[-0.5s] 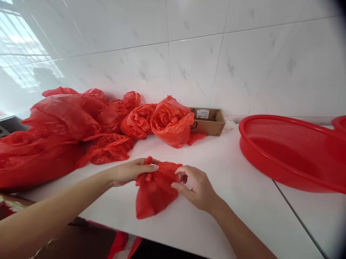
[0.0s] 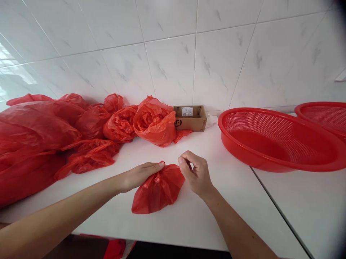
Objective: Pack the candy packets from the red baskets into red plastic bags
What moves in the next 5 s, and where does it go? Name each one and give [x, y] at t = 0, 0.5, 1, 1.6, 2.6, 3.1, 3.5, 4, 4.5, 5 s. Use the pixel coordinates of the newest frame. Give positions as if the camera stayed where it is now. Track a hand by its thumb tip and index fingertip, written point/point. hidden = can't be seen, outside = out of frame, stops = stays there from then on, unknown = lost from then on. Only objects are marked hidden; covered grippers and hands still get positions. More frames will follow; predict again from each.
small filled red plastic bag: [158, 189] [156, 184] [159, 179] [152, 185] [154, 187] [149, 184] [112, 175] [87, 168] [90, 163] [95, 161]
left hand: [167, 163]/[168, 178] [164, 156]/[162, 171] [163, 155]/[172, 162] [139, 146]/[158, 160] [147, 180]/[129, 188] [154, 175]/[147, 182] unknown
right hand: [178, 162]/[182, 172] [187, 152]/[186, 162] [225, 134]/[221, 146] [161, 187]/[159, 163] [180, 151]/[168, 157] [181, 150]/[173, 155] [172, 158]/[170, 161] [172, 161]/[170, 163] stops

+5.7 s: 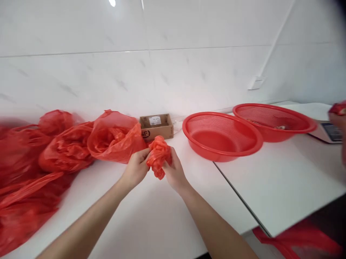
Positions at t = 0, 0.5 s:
left hand: [158, 151]/[150, 162] [131, 161]/[132, 162]
right hand: [160, 156]/[160, 150] [186, 141]/[180, 139]

